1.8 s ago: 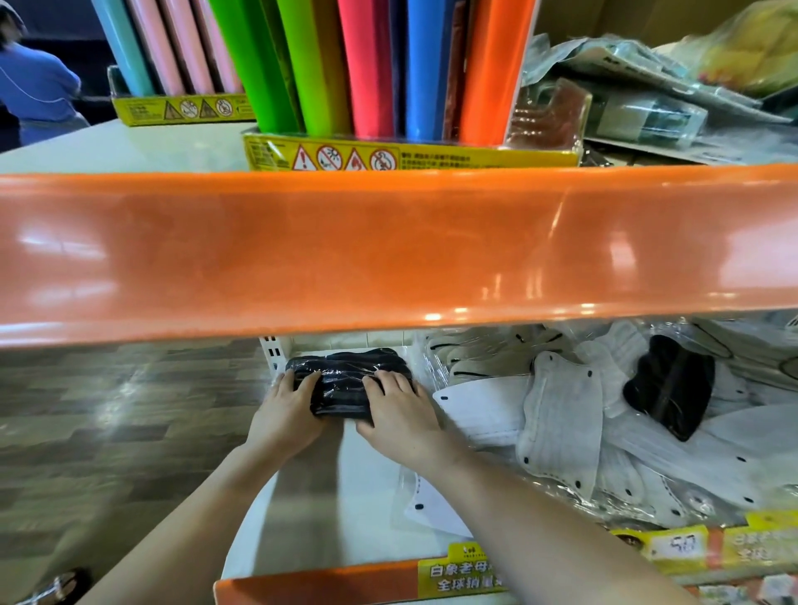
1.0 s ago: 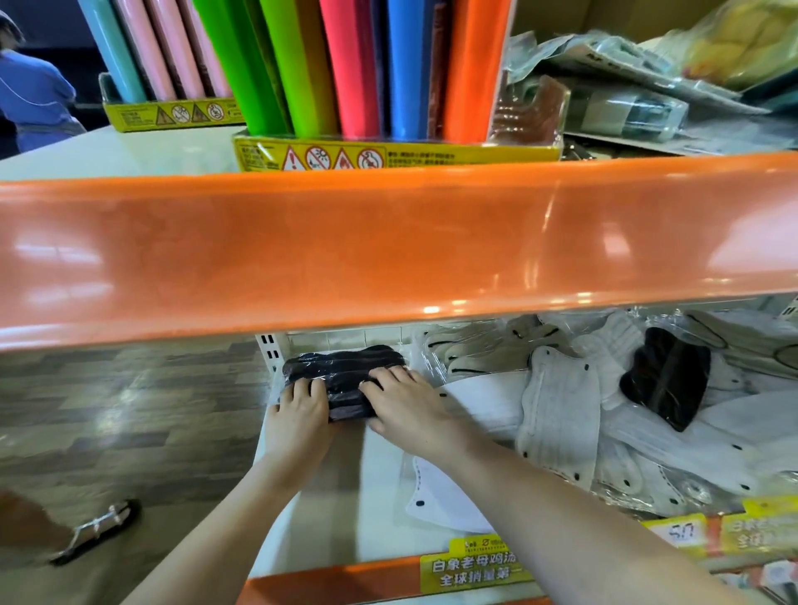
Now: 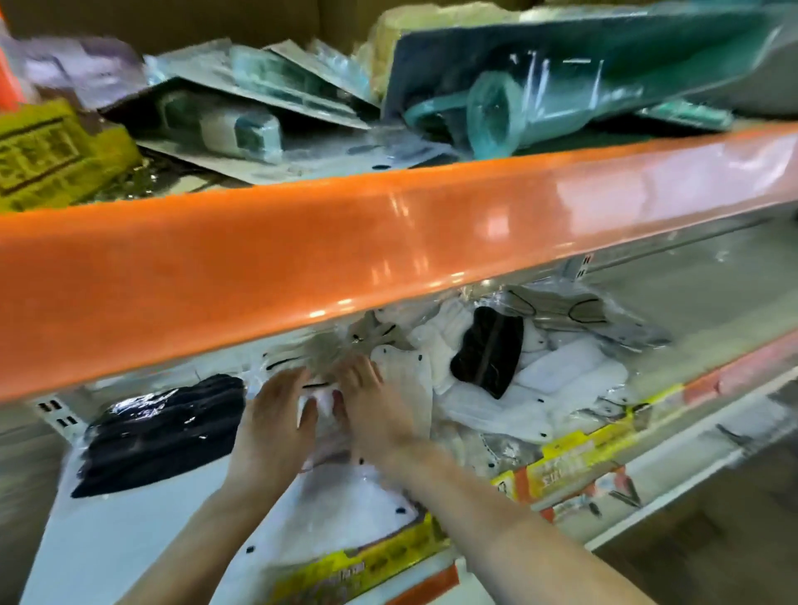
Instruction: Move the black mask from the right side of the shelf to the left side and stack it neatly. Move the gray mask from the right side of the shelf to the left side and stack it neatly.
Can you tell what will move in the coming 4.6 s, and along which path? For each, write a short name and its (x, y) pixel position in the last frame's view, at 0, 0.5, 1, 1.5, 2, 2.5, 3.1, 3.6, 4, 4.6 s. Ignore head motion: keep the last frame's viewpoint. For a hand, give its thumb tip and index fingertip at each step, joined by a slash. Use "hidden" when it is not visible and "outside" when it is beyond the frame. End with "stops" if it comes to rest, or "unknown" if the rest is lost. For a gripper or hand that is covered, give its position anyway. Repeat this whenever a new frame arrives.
black mask in clear wrapper: (487, 351) (487, 351) (481, 355) (477, 360) (410, 381) (259, 417) (208, 453) (197, 450) (149, 463) (149, 463)
left hand: (308, 403)/(311, 375) (479, 379)/(474, 346) (481, 393)/(469, 368) (488, 391)/(484, 386) (395, 394)/(393, 397) (205, 453)/(203, 443) (153, 492)/(157, 453) (178, 466)/(144, 443) (256, 425)/(260, 411) (501, 376)/(481, 370)
right hand: (341, 405)/(337, 373) (482, 391)/(489, 344) (485, 410)/(485, 386) (503, 395)/(493, 377) (469, 390)/(469, 375) (324, 424)/(306, 409) (227, 467)/(218, 439) (194, 462)/(207, 413) (272, 421)/(271, 396) (499, 382)/(485, 374)

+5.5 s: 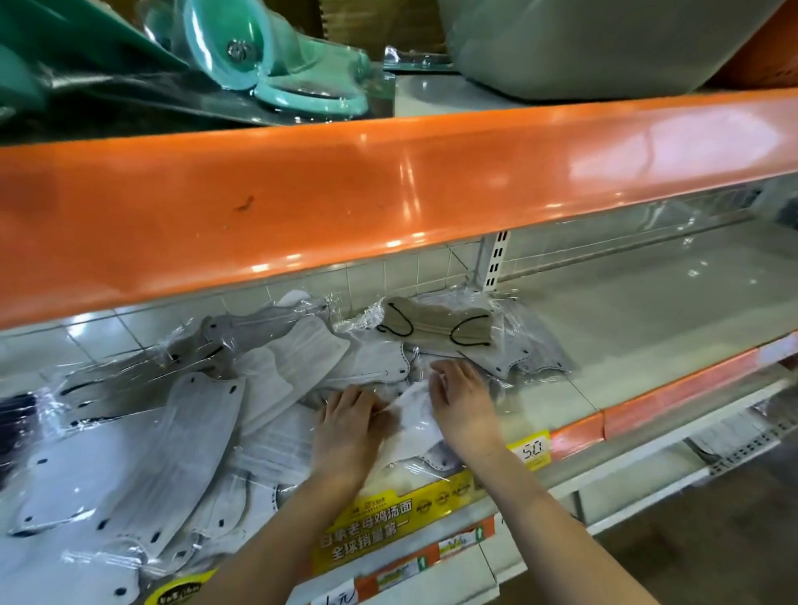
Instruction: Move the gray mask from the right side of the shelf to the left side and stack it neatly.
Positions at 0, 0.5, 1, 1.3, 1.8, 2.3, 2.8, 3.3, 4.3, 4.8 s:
white mask in clear wrapper: (411, 422) (375, 380) (334, 367) (344, 369) (313, 386) (306, 383) (294, 384) stops
black mask in clear wrapper: hidden hidden hidden hidden hidden (436, 327) (355, 374) (255, 381) (193, 420) (88, 450)
left hand: (387, 407)/(379, 404) (345, 388)/(352, 392) (350, 376)/(369, 387) (363, 379)/(366, 378) (295, 392)/(259, 355) (375, 415)/(375, 386) (331, 376)/(344, 374) (205, 409)/(176, 397) outside/(28, 429) outside
right hand: (433, 377)/(431, 380) (420, 383)/(420, 381) (350, 393)/(359, 369) (372, 405)/(380, 378) (423, 381)/(433, 371) (482, 308)/(459, 320) (388, 357)/(386, 354) (314, 398)/(312, 399) (165, 403)/(154, 414) (11, 506)/outside

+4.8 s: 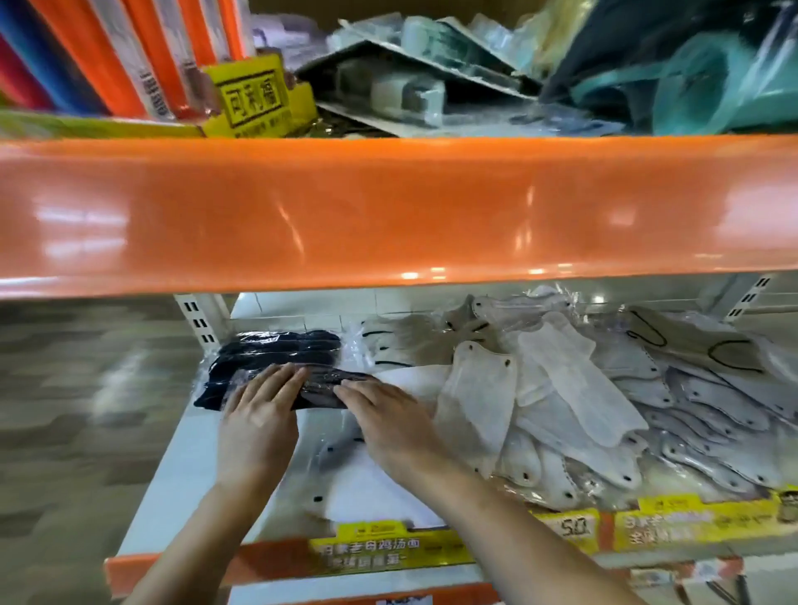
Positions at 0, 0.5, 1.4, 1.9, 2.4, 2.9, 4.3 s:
black mask in clear wrapper: (318, 388) (277, 397) (256, 401) stops
left hand: (281, 404)/(298, 374) (258, 417)/(262, 373) (275, 390)/(286, 364) (458, 384)/(464, 350) (639, 429)/(636, 389) (664, 432)/(625, 407) (636, 361)/(619, 328)
right hand: (369, 413)/(339, 382) (305, 402)/(278, 370) (314, 408)/(308, 384) (507, 386)/(499, 346) (654, 441)/(654, 425) (661, 449)/(665, 429) (752, 370)/(727, 379)

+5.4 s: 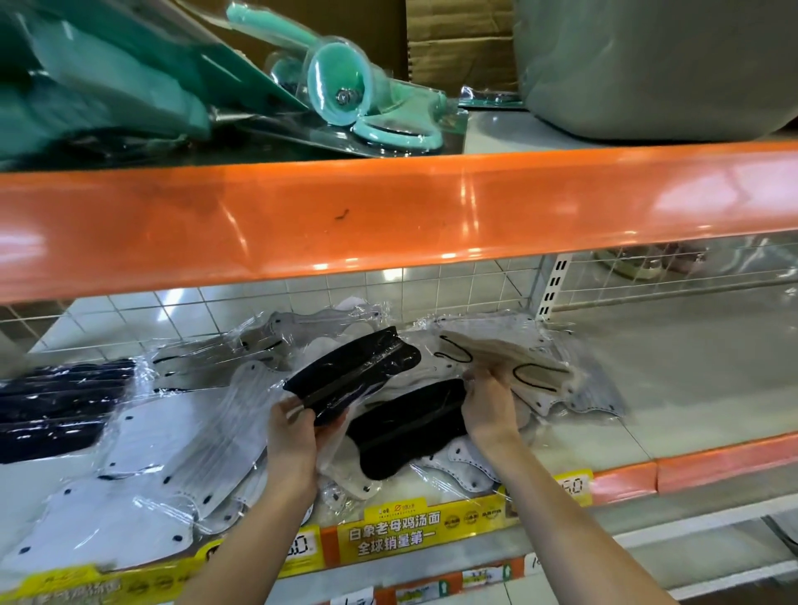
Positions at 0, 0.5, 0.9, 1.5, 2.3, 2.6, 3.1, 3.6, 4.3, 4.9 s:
black mask in clear wrapper: (353, 373) (368, 385) (376, 384) (337, 379) (305, 427) (203, 408) (74, 430) (66, 433) (57, 434) (29, 441)
gray mask with black ear loops: (509, 365) (470, 376) (498, 420) (485, 386) stops
left hand: (313, 412)/(311, 398) (336, 422)/(331, 405) (346, 424)/(344, 407) (341, 424)/(338, 405) (253, 419)/(284, 397) (142, 415)/(181, 394) outside/(36, 425) (6, 475)/(22, 443) (25, 444)/(20, 404) (216, 428)/(206, 393)
right hand: (481, 388)/(468, 375) (459, 411)/(447, 400) (436, 459)/(453, 436) (417, 380)/(419, 372) (317, 381)/(311, 374) (212, 441)/(204, 398) (79, 444)/(71, 415) (35, 454)/(55, 415) (22, 456)/(54, 405) (232, 407)/(250, 366)

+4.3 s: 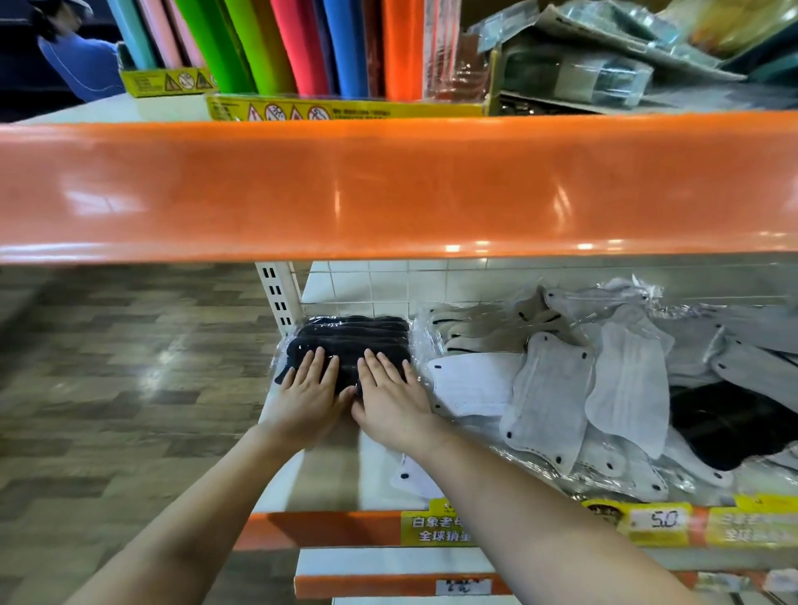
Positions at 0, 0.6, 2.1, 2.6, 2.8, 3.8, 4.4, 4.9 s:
black mask in clear wrapper: (345, 378) (326, 380) (326, 380) (326, 380) (326, 380) (326, 380) hidden hidden
black mask in clear wrapper: (733, 424) (733, 424) (749, 400) (678, 421) (651, 408) (448, 368) (356, 374) (353, 378)
left hand: (351, 383)/(332, 348) (542, 393)/(513, 358) (773, 376)/(724, 380) (712, 401)/(707, 394) (667, 404)/(656, 387) (444, 394)/(464, 366) (304, 401)/(320, 379) (317, 398)/(325, 367)
right hand: (353, 394)/(362, 352) (553, 375)/(558, 337) outside outside outside/(781, 395) (516, 388)/(494, 340) (390, 397)/(379, 398) (367, 399)/(369, 364)

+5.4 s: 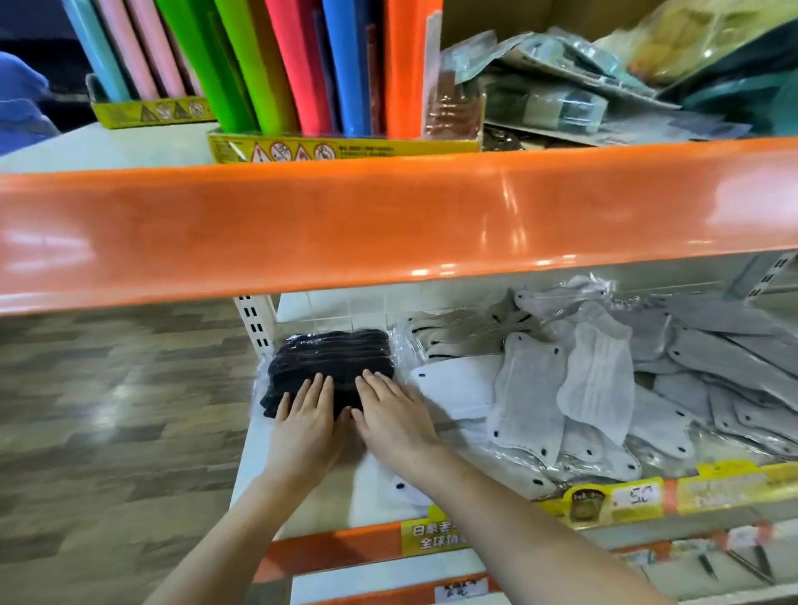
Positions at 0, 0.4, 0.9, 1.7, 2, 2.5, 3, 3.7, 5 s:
black mask in clear wrapper: (334, 395) (314, 403) stops
gray mask with black ear loops: (736, 364) (736, 364) (736, 364) (736, 364) (730, 373) (728, 363) (717, 360) (585, 340) (577, 351)
left hand: (346, 411)/(325, 400) (464, 390)/(440, 373) (640, 379)/(616, 337) (733, 397)/(682, 366) (705, 401)/(673, 384) (690, 371)/(692, 350) (674, 352)/(684, 359) (558, 357)/(567, 355) (733, 420)/(704, 407)
right hand: (353, 401)/(359, 365) (465, 387)/(463, 366) (635, 392)/(622, 375) (694, 413)/(707, 379) (702, 403)/(706, 388) (766, 356)/(741, 359) (744, 375)/(735, 342) (609, 367)/(594, 331) (726, 420)/(732, 377)

